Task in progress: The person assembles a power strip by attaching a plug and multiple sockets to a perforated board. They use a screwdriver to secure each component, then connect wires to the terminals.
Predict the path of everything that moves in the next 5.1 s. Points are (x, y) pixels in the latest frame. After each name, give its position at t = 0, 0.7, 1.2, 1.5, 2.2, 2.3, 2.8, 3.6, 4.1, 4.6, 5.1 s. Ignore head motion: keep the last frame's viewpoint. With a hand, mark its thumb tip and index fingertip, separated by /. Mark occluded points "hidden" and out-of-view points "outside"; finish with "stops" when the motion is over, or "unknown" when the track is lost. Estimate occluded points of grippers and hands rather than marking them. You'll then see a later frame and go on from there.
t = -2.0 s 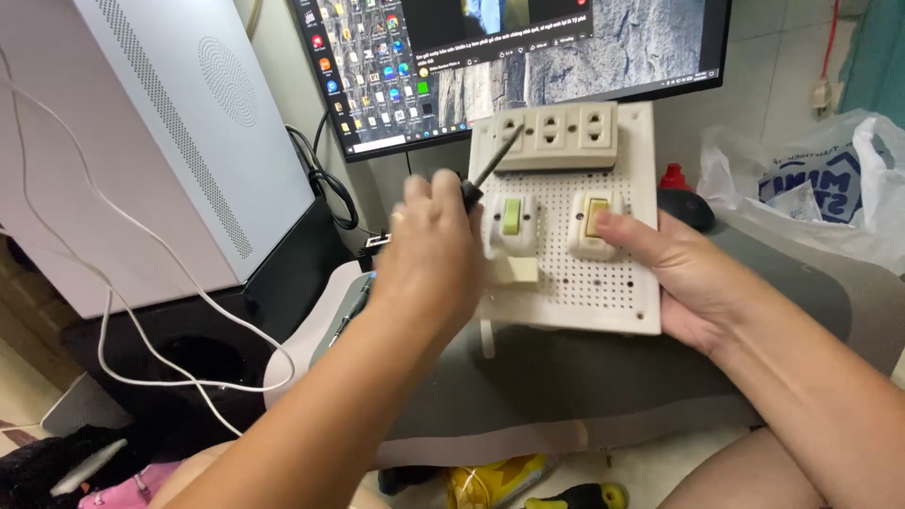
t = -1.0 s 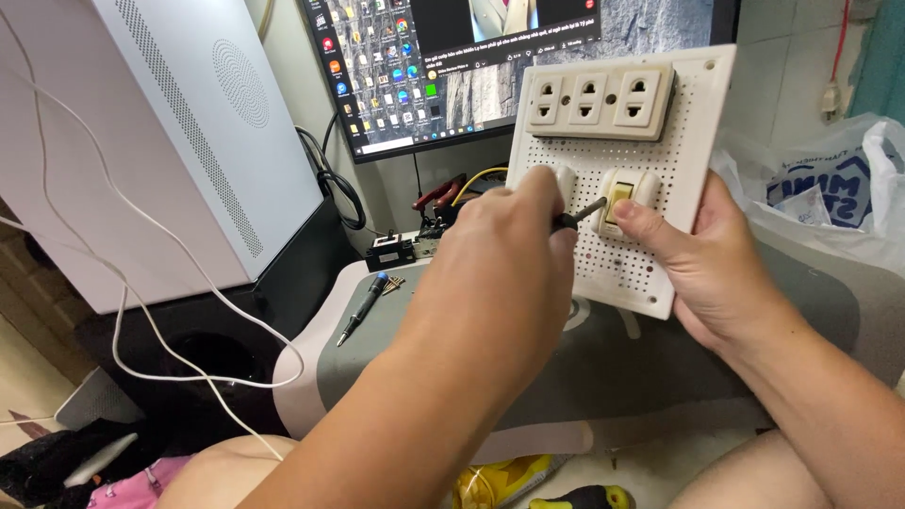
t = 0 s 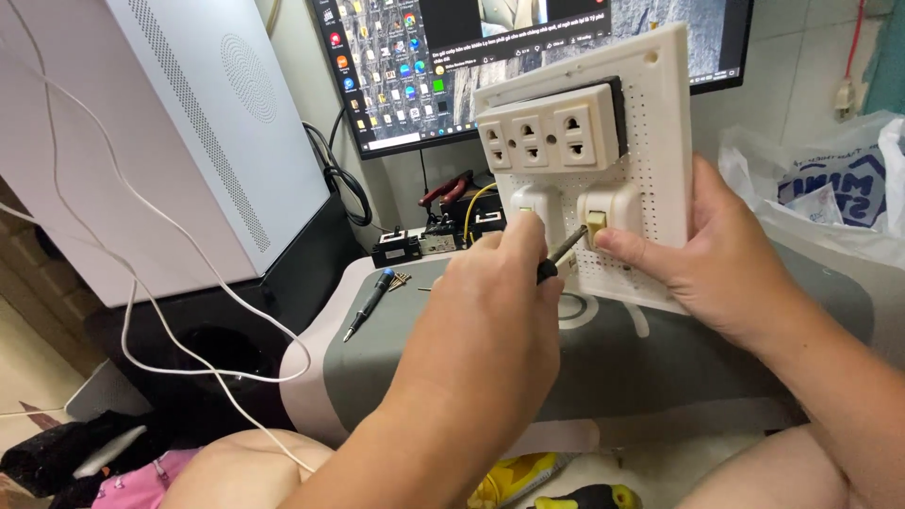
white perforated socket board: (588, 175) (575, 184) (580, 183) (576, 183) (570, 184) (572, 181) (570, 184) (575, 180) (571, 185) (578, 181) (577, 181)
black-handled screwdriver: (547, 267) (533, 283) (542, 279) (536, 286) (528, 287) (534, 283) (528, 288) (546, 278) (527, 286) (536, 286) (534, 294)
left hand: (548, 290)/(527, 287) (535, 306)/(514, 307) (556, 294)/(504, 310) (547, 286)/(526, 312) (535, 299)/(517, 320) (545, 283)/(536, 303) (541, 294)/(515, 311) (552, 281)/(532, 299) (539, 293)/(507, 308) (552, 298)/(512, 302) (534, 272)/(529, 296)
right hand: (601, 240)/(628, 165) (590, 256)/(618, 176) (593, 250)/(617, 173) (592, 248)/(616, 175) (586, 251)/(613, 178) (588, 252)/(613, 176) (588, 251)/(615, 178) (588, 250)/(613, 168) (585, 249)/(608, 171) (589, 250)/(617, 177) (587, 251)/(617, 177)

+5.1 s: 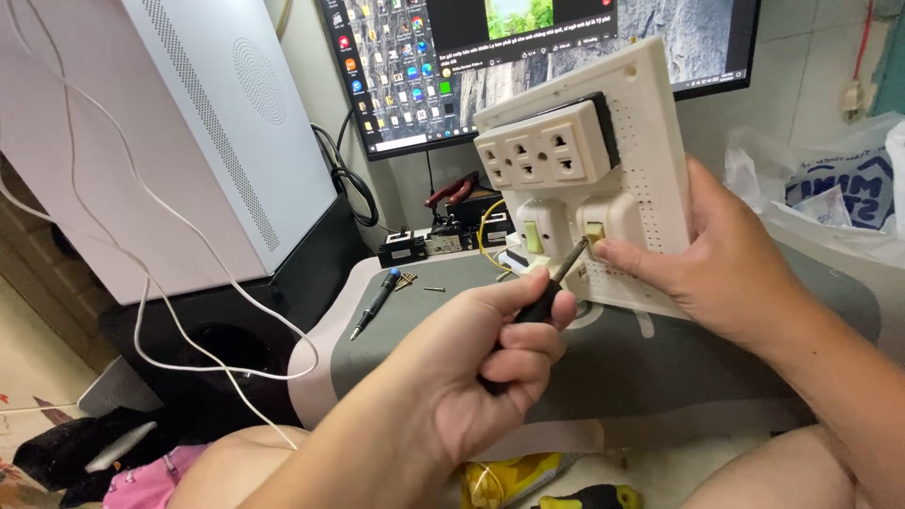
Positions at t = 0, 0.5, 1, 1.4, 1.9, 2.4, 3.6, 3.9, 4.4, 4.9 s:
white perforated socket board: (588, 181) (592, 180) (603, 183) (610, 188) (604, 189) (603, 187) (606, 238) (619, 229) (648, 211) (615, 235)
black-handled screwdriver: (544, 293) (537, 286) (560, 274) (568, 284) (557, 289) (565, 286) (576, 189) (422, 257) (366, 258) (373, 281)
white switch with yellow rocker and wires: (607, 223) (611, 223) (620, 222) (627, 226) (624, 229) (622, 226) (616, 242) (653, 223) (693, 209) (655, 230)
left hand: (545, 271)/(539, 295) (555, 284)/(523, 311) (561, 289)/(535, 291) (565, 277)/(560, 296) (543, 266)/(574, 312) (566, 264)/(575, 288) (594, 206)/(578, 195) (422, 281)/(409, 272) (371, 265)/(350, 279) (355, 296)/(353, 312)
right hand: (598, 251)/(628, 177) (601, 247)/(630, 176) (611, 246)/(641, 189) (617, 248)/(644, 185) (612, 249)/(639, 185) (613, 249)/(644, 186) (623, 224)/(617, 203) (665, 209)/(650, 195) (714, 184)/(674, 174) (673, 207)/(607, 190)

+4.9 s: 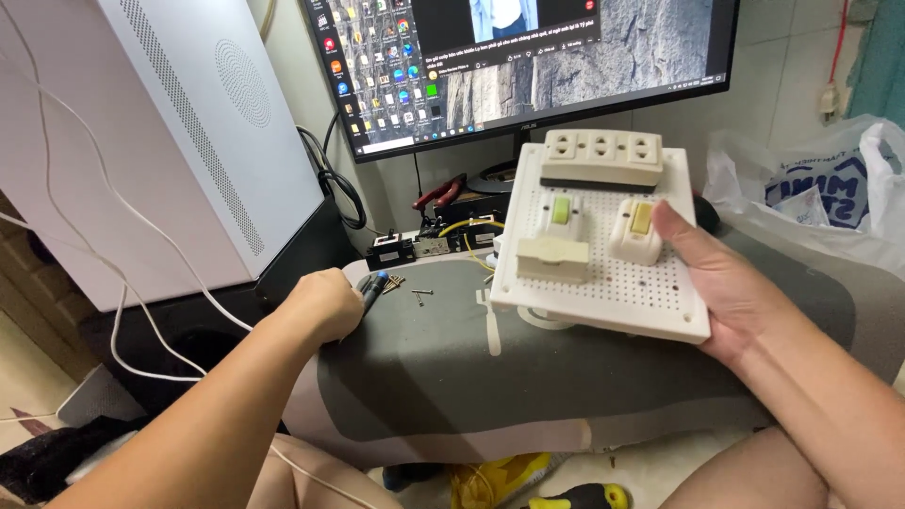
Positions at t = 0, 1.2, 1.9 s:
white perforated socket board: (600, 235) (550, 222) (477, 174)
white switch with yellow rocker and wires: (638, 229) (338, 147) (289, 231)
left hand: (344, 299)/(342, 316) (319, 97)/(328, 150) (290, 199)/(297, 200)
right hand: (654, 206)/(591, 190) (617, 211)/(580, 201) (479, 169)/(477, 169)

